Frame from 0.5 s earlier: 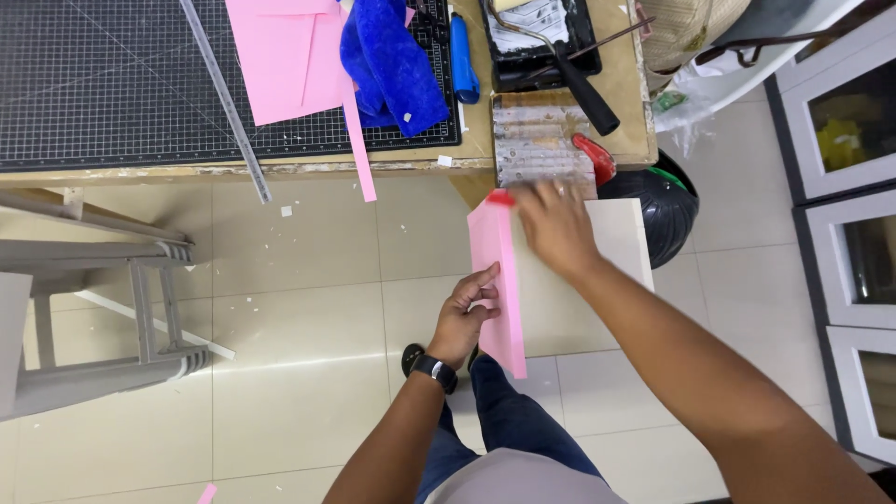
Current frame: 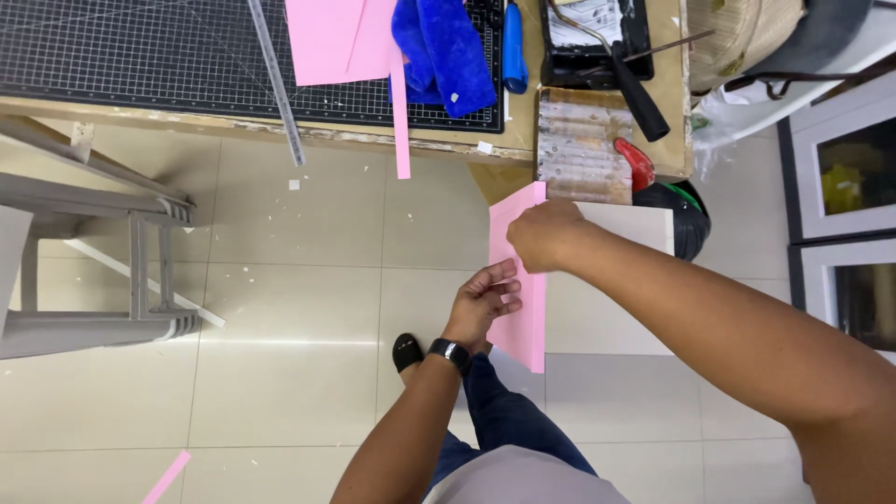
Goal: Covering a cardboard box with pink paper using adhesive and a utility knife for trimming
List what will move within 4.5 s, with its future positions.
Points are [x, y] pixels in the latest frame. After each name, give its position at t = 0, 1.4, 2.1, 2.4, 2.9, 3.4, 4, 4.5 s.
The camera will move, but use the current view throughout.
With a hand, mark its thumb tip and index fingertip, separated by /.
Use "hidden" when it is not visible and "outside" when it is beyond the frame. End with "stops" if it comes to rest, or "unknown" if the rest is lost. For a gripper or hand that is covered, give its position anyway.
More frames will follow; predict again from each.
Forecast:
red plastic scraper: hidden [546, 366] [577, 135] [591, 144] stops
small paint roller with black handle: [610, 53] [610, 53] [610, 53] [610, 53] [626, 11] outside outside outside
left hand: [500, 304]/[512, 262] [503, 301]/[522, 264] [511, 296]/[522, 264] [528, 248]/[531, 227] [568, 92]/[575, 74] [569, 89]/[578, 83] [576, 89]/[580, 83] [580, 85]/[583, 75]
right hand: [530, 244]/[534, 245] [561, 355]/[550, 351] [575, 156]/[583, 128] [624, 100]/[648, 66] [651, 63]/[648, 30] [607, 4]/outside [606, 9]/outside outside

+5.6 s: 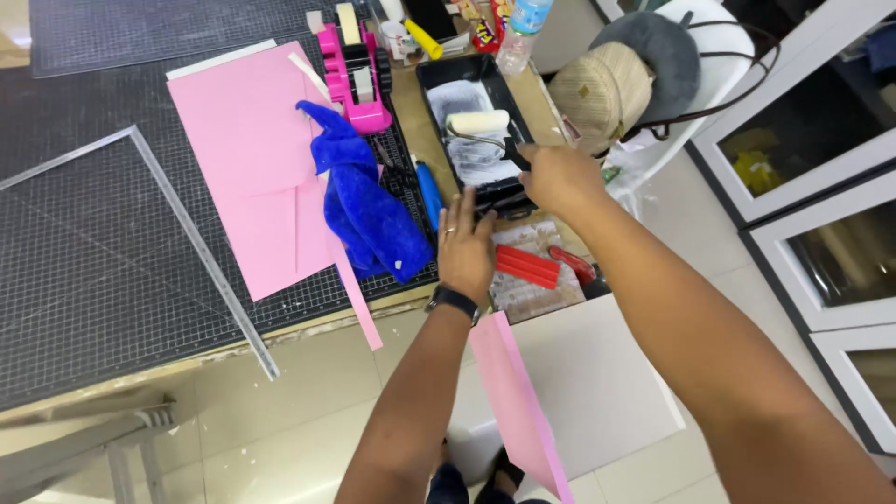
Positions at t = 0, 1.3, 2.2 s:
small paint roller with black handle: [501, 143] [692, 429] [640, 476]
left hand: [489, 241]/[492, 216] [544, 424]/[516, 391] [523, 415]/[520, 391]
right hand: [527, 178]/[520, 157] outside/[731, 466] outside

